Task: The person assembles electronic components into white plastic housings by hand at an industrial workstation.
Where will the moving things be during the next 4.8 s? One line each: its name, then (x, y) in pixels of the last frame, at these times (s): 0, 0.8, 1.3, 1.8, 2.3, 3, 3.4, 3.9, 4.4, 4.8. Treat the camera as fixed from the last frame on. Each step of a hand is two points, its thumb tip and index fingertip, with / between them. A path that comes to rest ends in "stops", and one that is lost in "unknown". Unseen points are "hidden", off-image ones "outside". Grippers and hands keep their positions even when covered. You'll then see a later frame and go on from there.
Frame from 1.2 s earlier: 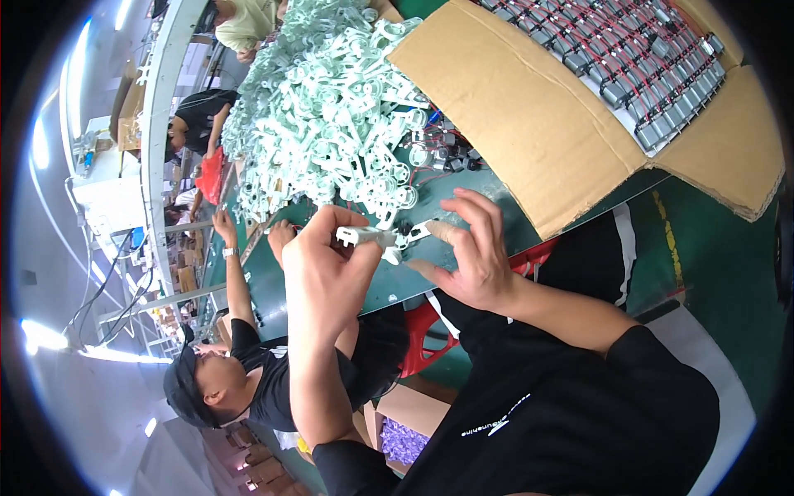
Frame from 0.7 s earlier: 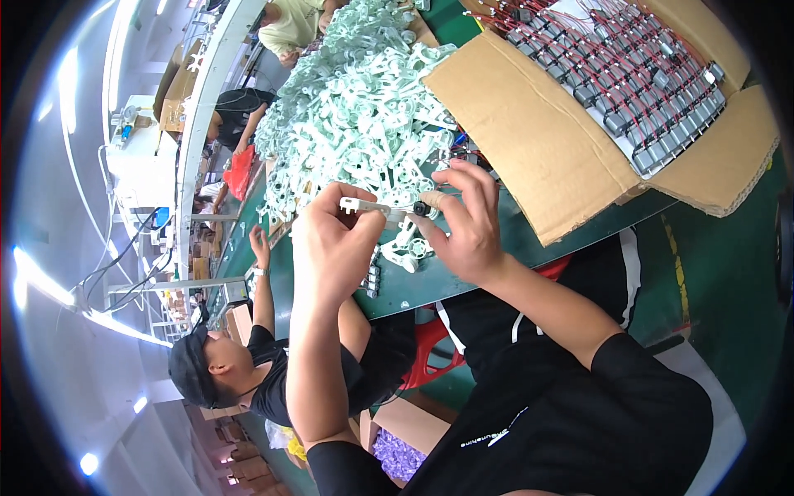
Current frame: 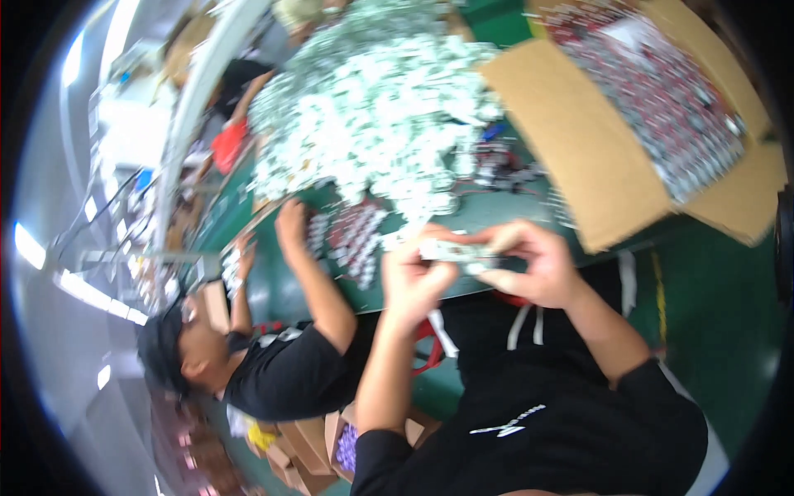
white plastic housing with black motor: (459, 253) (488, 286) (494, 272) (486, 270) (487, 270) (499, 270) (491, 271) (502, 273) (495, 273) (502, 268)
left hand: (452, 261)/(464, 243) (506, 302)/(502, 258) (515, 294)/(512, 264) (510, 289)/(503, 266) (515, 288)/(505, 263) (514, 286)/(509, 260) (498, 286)/(498, 260) (495, 294)/(506, 274) (496, 295)/(502, 271) (499, 295)/(507, 277)
right hand: (488, 279)/(495, 254) (520, 292)/(526, 274) (510, 301)/(511, 276) (523, 289)/(517, 255) (525, 281)/(520, 236) (518, 270)/(522, 269) (518, 271)/(527, 272) (527, 283)/(528, 274) stops

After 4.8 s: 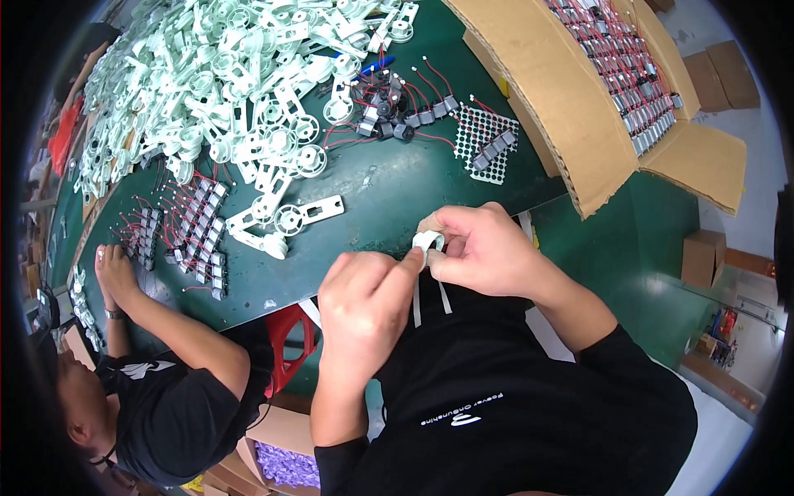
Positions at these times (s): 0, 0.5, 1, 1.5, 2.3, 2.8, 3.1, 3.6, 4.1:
white plastic housing with black motor: (426, 246) (311, 260) (286, 247) (153, 188) stops
empty white plastic housing: hidden hidden hidden hidden (339, 197) (421, 227) stops
small black motor with red wires: hidden hidden hidden hidden (429, 125) (413, 145) (405, 149) (399, 136) (398, 136)
left hand: (406, 277)/(421, 254) (306, 272)/(298, 250) (289, 261)/(274, 237) (262, 184)/(239, 172) (343, 216)/(327, 196) (405, 198)/(398, 173) (387, 161)/(378, 162) (398, 147)/(390, 144) (371, 159)/(362, 161)
right hand: (434, 257)/(430, 239) (432, 243)/(429, 224) (434, 225)/(433, 219) (440, 206)/(443, 187) (432, 166)/(431, 151) (416, 173)/(419, 118) (412, 160)/(414, 118) (407, 151)/(409, 107) (421, 149)/(414, 129)

